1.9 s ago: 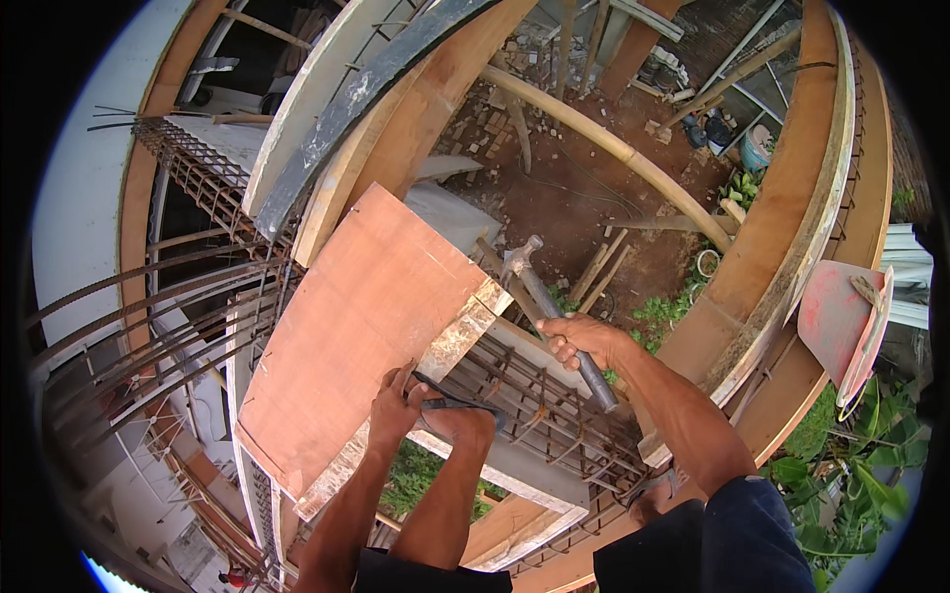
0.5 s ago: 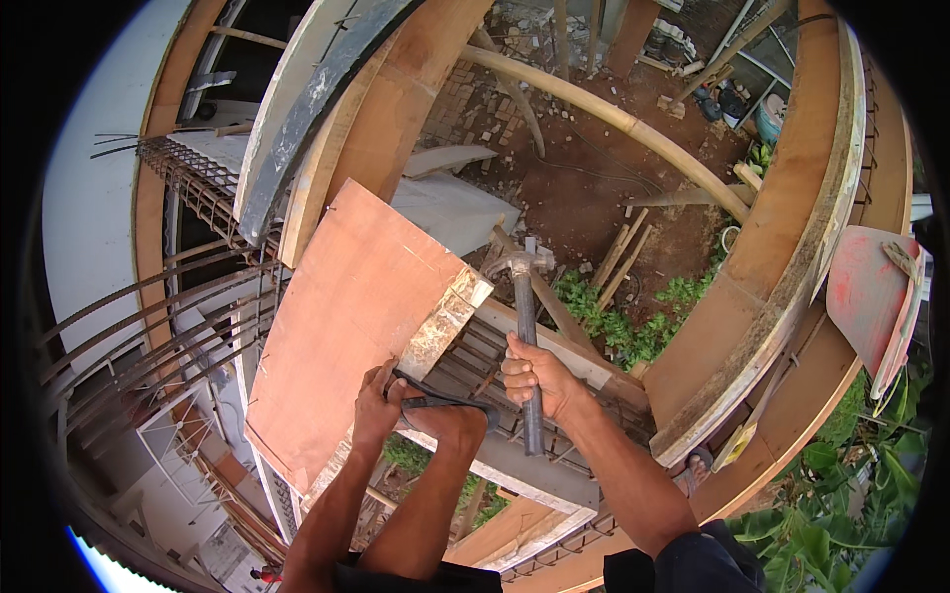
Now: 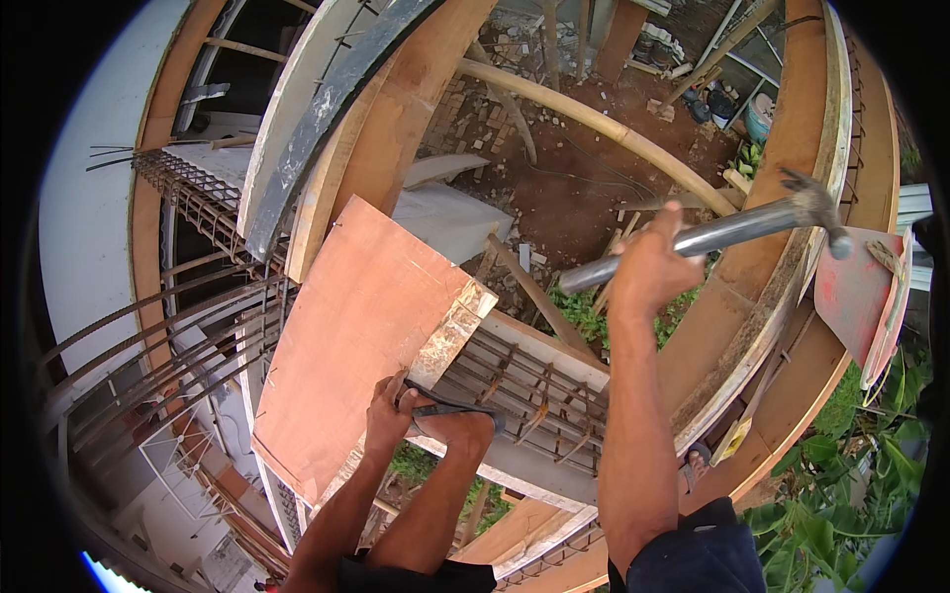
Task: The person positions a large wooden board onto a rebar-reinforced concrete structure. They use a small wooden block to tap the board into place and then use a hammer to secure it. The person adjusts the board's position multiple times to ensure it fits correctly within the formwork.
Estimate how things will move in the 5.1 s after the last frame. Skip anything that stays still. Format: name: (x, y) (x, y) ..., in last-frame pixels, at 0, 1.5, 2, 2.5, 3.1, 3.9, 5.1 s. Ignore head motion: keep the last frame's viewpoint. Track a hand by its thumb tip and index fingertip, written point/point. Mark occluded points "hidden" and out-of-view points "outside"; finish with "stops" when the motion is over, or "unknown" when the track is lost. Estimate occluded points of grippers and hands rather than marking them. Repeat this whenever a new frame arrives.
claw hammer: (720, 233) (524, 346) (480, 358) (532, 301) (665, 231) (541, 327) (550, 368)
left hand: (412, 392)/(404, 369) (411, 393)/(402, 371) (413, 396)/(405, 375) (408, 392)/(401, 370) (428, 385)/(402, 362) (434, 395)/(407, 366) (436, 394)/(409, 359)
right hand: (720, 181)/(708, 194) (503, 332)/(512, 349) (450, 341)/(446, 351) (537, 339)/(545, 332) (642, 244)/(649, 261) (533, 358)/(562, 371) (522, 387)/(538, 386)

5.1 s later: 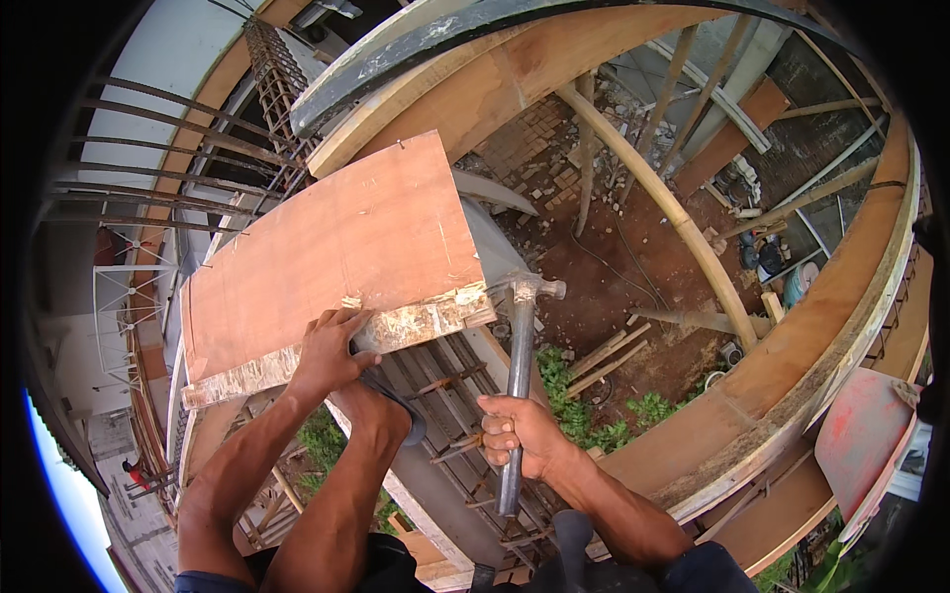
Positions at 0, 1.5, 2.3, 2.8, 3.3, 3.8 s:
claw hammer: (518, 385) (641, 275) (558, 292) (630, 322) (505, 366) (594, 297)
plywood board with timber edge: (335, 270) (306, 287) (335, 271) (342, 268) (342, 264) (325, 272)
right hand: (476, 390)/(495, 400) (643, 296)/(656, 289) (538, 296)/(561, 309) (639, 288)/(619, 317) (490, 338)/(495, 363) (598, 270)/(582, 299)

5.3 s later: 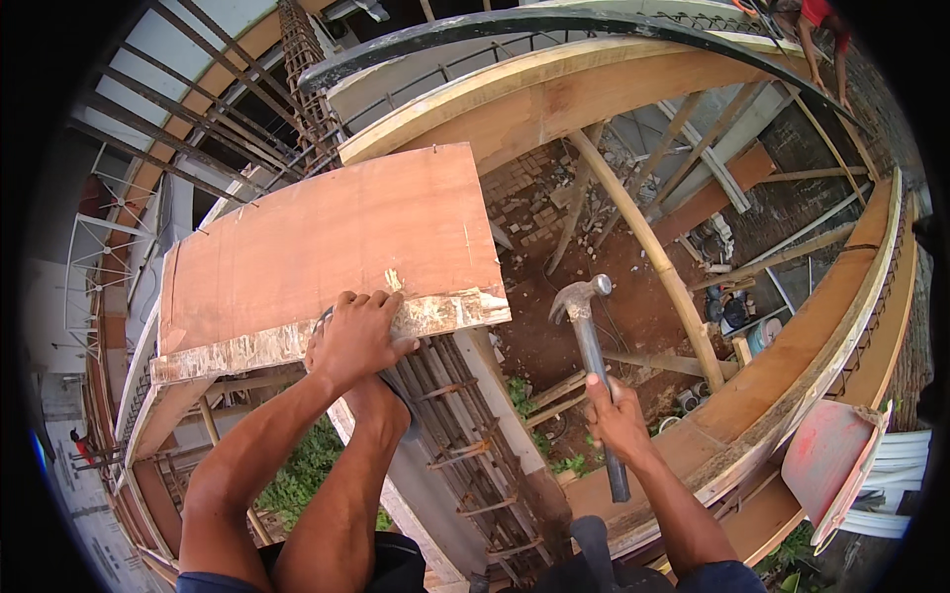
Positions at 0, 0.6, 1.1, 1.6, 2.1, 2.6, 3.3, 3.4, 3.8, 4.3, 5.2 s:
claw hammer: (595, 378) (624, 440) (717, 564) (843, 537) (820, 491) (839, 528) (839, 528) (839, 528) (839, 528) (839, 528) hidden
hand saw with yellow handle: (738, 500) (738, 500) (738, 500) (738, 500) (738, 500) (738, 500) (733, 505) (736, 504) (776, 437) (550, 378) (512, 371)
plywood board with timber edge: (334, 259) (354, 264) (351, 256) (357, 243) (327, 260) (330, 257) (317, 263) (320, 263) (328, 259) (332, 263) (355, 263)
left hand: (408, 346)/(397, 297) (396, 337)/(390, 290) (375, 324)/(376, 280) (380, 328)/(376, 282) (394, 339)/(383, 291) (430, 331)/(423, 290) (437, 333)/(432, 289) (438, 331)/(431, 288) (439, 329)/(432, 286) (453, 317)/(451, 277) (458, 312)/(452, 270)
right hand: (590, 383)/(596, 402) (604, 460)/(613, 474) (707, 559)/(705, 567) (832, 540)/(830, 538) (812, 495)/(819, 486) (715, 587)/(723, 585) (688, 542)/(703, 531) (697, 550)/(711, 538) (739, 588)/(761, 556) (600, 492)/(603, 463) (526, 476)/(535, 452)

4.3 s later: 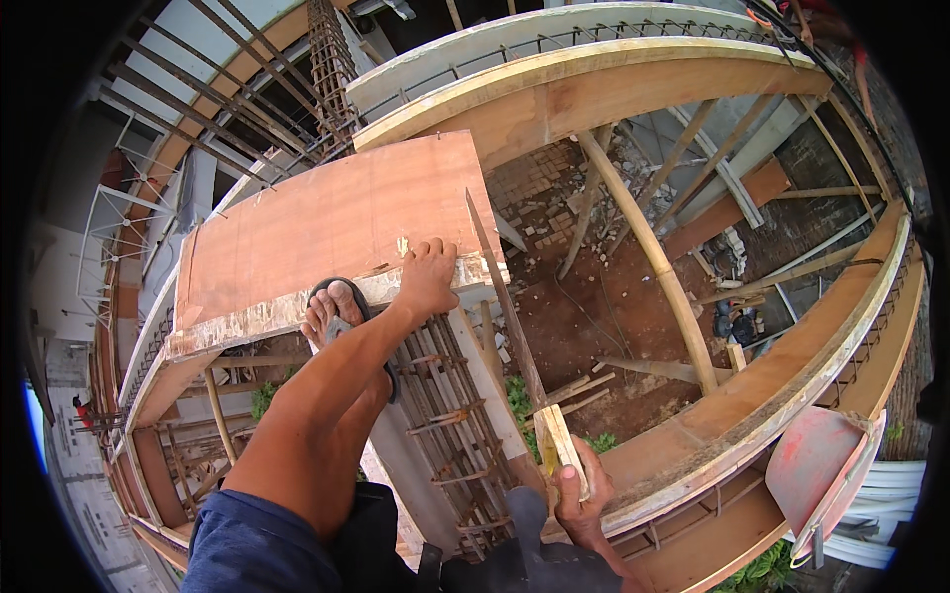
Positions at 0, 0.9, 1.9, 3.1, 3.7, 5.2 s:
hand saw with yellow handle: (522, 348) (490, 344) (499, 326) (488, 274) (488, 309) (641, 347)
plywood board with timber edge: (338, 237) (359, 237) (364, 236) (357, 238) (367, 238) (352, 242)
right hand: (566, 468)/(573, 442) (500, 451)/(512, 429) (524, 425)/(528, 403) (543, 350)/(541, 332) (524, 412)/(530, 389) (667, 491)/(666, 470)

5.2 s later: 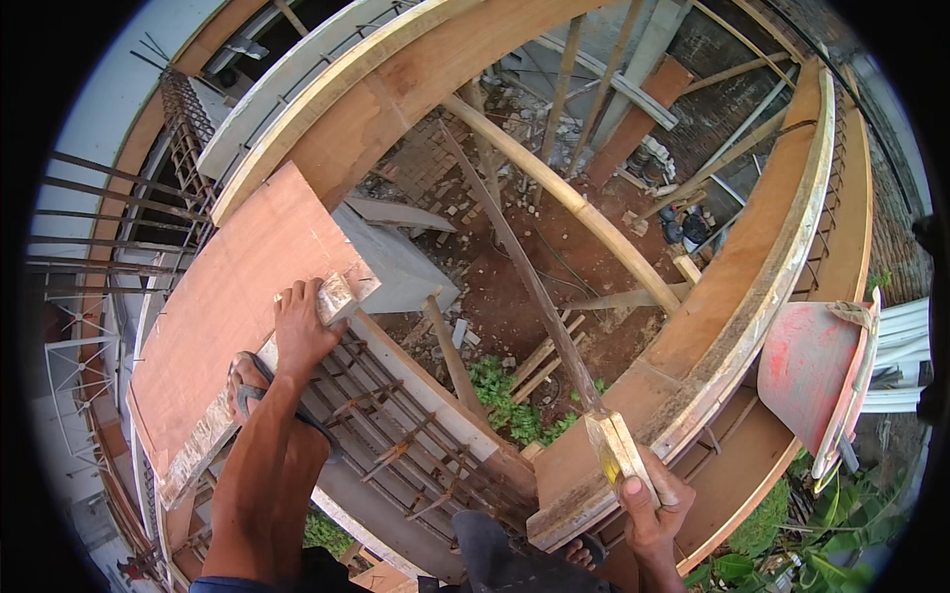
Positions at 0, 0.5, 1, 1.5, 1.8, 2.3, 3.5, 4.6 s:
claw hammer: (848, 454) (848, 454) (848, 454) (831, 415) (831, 414) (868, 465) (427, 277) (542, 411)
hand saw with yellow handle: (549, 319) (710, 419) (704, 419) (714, 436) stops
plywood board with timber edge: (237, 323) (244, 297) (238, 297) (235, 297) (237, 297) (235, 302) (215, 343) (213, 359)
left hand: (340, 321)/(319, 283) (309, 331)/(303, 279) (308, 400)/(308, 362) (302, 357)/(293, 319) (303, 359)/(294, 316) (301, 353)/(293, 311) (335, 335)/(318, 287) (340, 338)/(314, 296)
right hand: (626, 480)/(623, 451) (642, 515)/(675, 498) (616, 528)/(655, 503) (841, 418)/(854, 406) (821, 422)/(828, 414) (845, 474)/(833, 496) (421, 303)/(458, 311) (531, 440)/(546, 426)

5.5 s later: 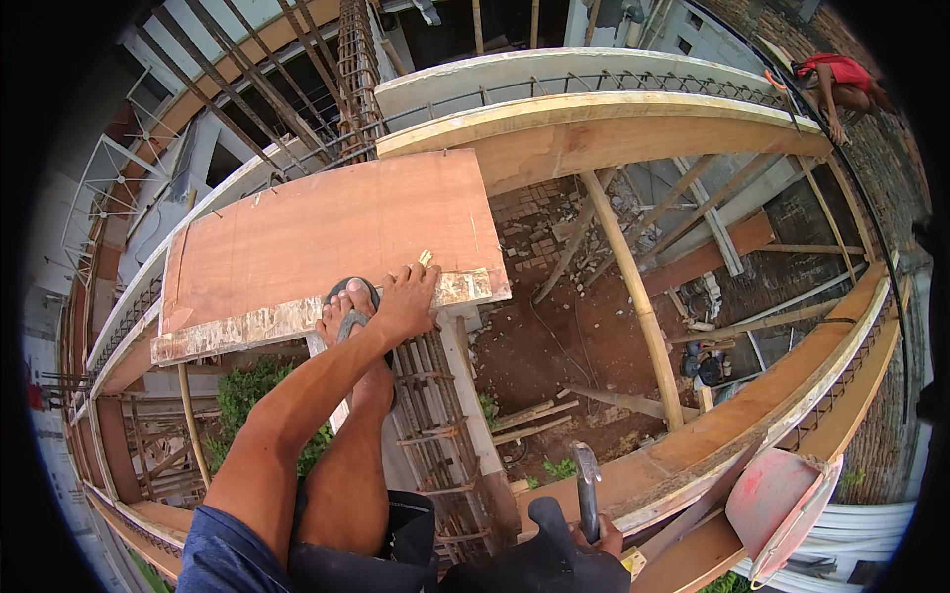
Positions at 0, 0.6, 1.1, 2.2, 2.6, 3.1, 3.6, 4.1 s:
claw hammer: (588, 501) outside hidden hidden hidden hidden hidden hidden
plywood board with timber edge: (334, 252) (369, 233) (330, 254) (367, 242) (354, 256) (343, 244) (319, 240) (312, 254)
left hand: (431, 314)/(435, 269) (405, 300)/(415, 255) (428, 311)/(431, 266) (412, 305)/(417, 249) (410, 308)/(416, 255) (419, 317)/(420, 268) (430, 322)/(438, 278) (448, 341)/(451, 286)
right hand: (570, 525)/(583, 530) outside (784, 519)/(786, 508) (759, 551)/(786, 541) (751, 553)/(782, 541) (789, 556)/(816, 543) (336, 349)/(333, 305) (363, 341)/(326, 293)

